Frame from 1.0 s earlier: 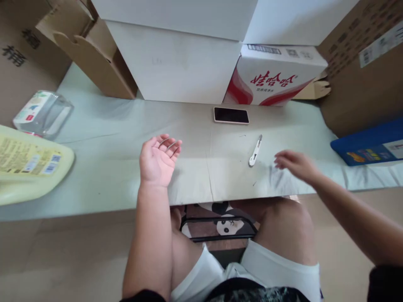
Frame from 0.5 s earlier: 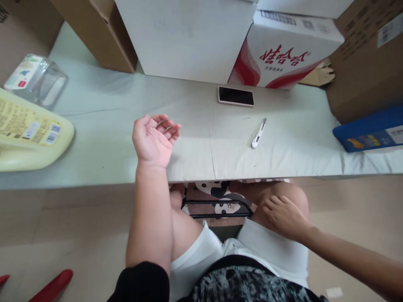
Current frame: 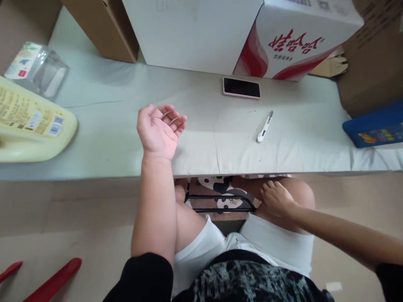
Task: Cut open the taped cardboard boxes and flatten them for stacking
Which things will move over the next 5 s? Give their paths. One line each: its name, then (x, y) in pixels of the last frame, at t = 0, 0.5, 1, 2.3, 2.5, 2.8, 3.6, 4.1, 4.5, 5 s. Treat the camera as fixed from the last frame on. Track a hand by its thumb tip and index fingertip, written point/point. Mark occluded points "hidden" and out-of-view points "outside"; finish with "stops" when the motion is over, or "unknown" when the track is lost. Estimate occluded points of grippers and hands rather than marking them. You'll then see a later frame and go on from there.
small brown cardboard box: (107, 27) (107, 27) (107, 27) (107, 27) (107, 27) (107, 27) (144, 87) (268, 104) (283, 102) (265, 103)
left hand: (147, 100)/(166, 109) (146, 95)/(164, 107) (143, 95)/(162, 107) (149, 98)/(164, 108) (135, 99)/(152, 109) (104, 109)/(123, 114) (59, 126)/(76, 124) (138, 102)/(167, 93) (181, 103)/(193, 99) (198, 107)/(187, 102)
right hand: (262, 200)/(262, 197) (271, 195)/(270, 193) (271, 201)/(268, 197) (273, 194)/(273, 194) unknown

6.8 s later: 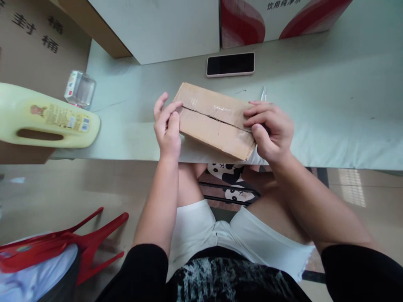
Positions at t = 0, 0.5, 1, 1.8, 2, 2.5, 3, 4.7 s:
small brown cardboard box: (215, 122) (181, 99) (216, 106) (217, 110) (221, 111) (230, 111) (231, 108) (225, 116)
white utility knife: (263, 96) (263, 96) (263, 96) (263, 96) (268, 105) (299, 116) (303, 155) (303, 122)
right hand: (252, 125)/(243, 129) (233, 132)/(217, 118) (244, 132)/(235, 123) (250, 122)/(252, 117) (260, 122)/(262, 111) (311, 131)/(289, 121) (283, 166)/(270, 156) (283, 125)/(279, 117)

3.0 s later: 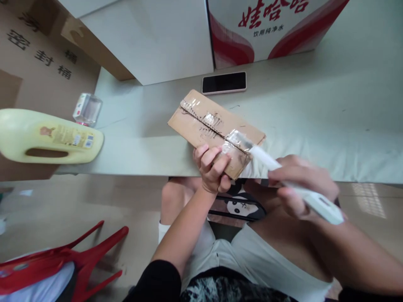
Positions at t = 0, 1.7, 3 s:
small brown cardboard box: (216, 133) (212, 137) (198, 128)
white utility knife: hidden (294, 141) (261, 126)
left hand: (225, 178)/(230, 157) (217, 183)/(223, 163) (160, 163)/(160, 152)
right hand: (273, 187)/(261, 176) (274, 142)/(270, 133) (230, 157)/(232, 138)

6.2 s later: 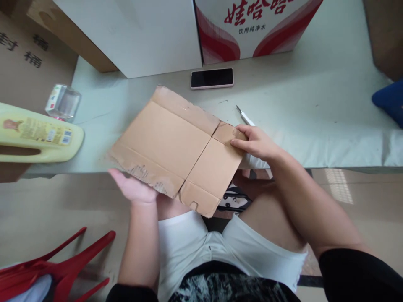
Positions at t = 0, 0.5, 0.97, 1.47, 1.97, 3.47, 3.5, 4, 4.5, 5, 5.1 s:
small brown cardboard box: (179, 151) (191, 138) outside (335, 0) stops
small brown cardboard box: (79, 40) (79, 40) (79, 40) (79, 40) (79, 40) (79, 40) (79, 40) (79, 40) (28, 63) (56, 98) (98, 109)
left hand: (122, 160)/(140, 148) (153, 149)/(161, 145) (181, 148)/(183, 142) (182, 148)/(184, 144) (182, 148)/(184, 143) (180, 106)/(182, 100) (176, 106)/(178, 100) (109, 111)/(108, 108) (82, 115)/(81, 113) (61, 134)/(50, 126) (68, 124)/(58, 112)
right hand: (230, 144)/(233, 142) (222, 156)/(226, 159) (345, 147)/(346, 161) (280, 88)/(282, 80) (271, 98)/(271, 89) unknown

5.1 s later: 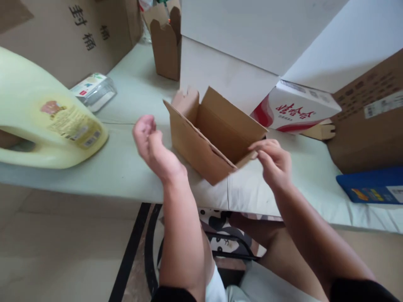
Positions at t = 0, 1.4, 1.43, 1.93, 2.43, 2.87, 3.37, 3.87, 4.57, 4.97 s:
small brown cardboard box: (213, 136) (245, 165) (245, 165) (243, 165) (224, 141) (235, 128) (238, 154) (228, 156) (241, 150) (241, 150)
white utility knife: (283, 177) (283, 177) (283, 177) (283, 177) (283, 177) (283, 177) (283, 177) (279, 171) (300, 167) (304, 178)
left hand: (156, 134)/(153, 119) (241, 140)/(245, 137) (241, 140)/(245, 137) (236, 141)/(244, 138) (214, 129)/(217, 125) (237, 142)/(234, 153) (239, 140)/(229, 136) (249, 150)/(252, 146) (284, 180)/(285, 173) (280, 179)/(280, 177)
right hand: (255, 149)/(251, 161) (293, 174)/(282, 169) (293, 174)/(283, 169) (294, 173)/(282, 167) (275, 179)/(262, 160) (285, 177)/(299, 153) (291, 171)/(283, 161) (278, 176)/(282, 164) (300, 167)/(295, 158) unknown

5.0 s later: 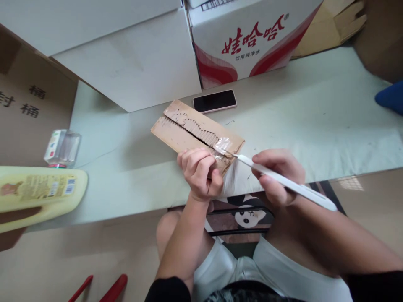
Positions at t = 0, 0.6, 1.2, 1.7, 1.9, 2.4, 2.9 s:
small brown cardboard box: (197, 136) (197, 136) (197, 137) (192, 140) (190, 143) (167, 138) (162, 134)
white utility knife: (258, 150) (257, 187) (276, 178) (275, 174) (294, 145) (251, 134) (241, 138)
left hand: (215, 169)/(218, 165) (216, 169)/(219, 164) (214, 169)/(217, 165) (200, 172)/(208, 156) (183, 174)/(192, 169) (126, 165)/(131, 166) (125, 157)/(133, 151)

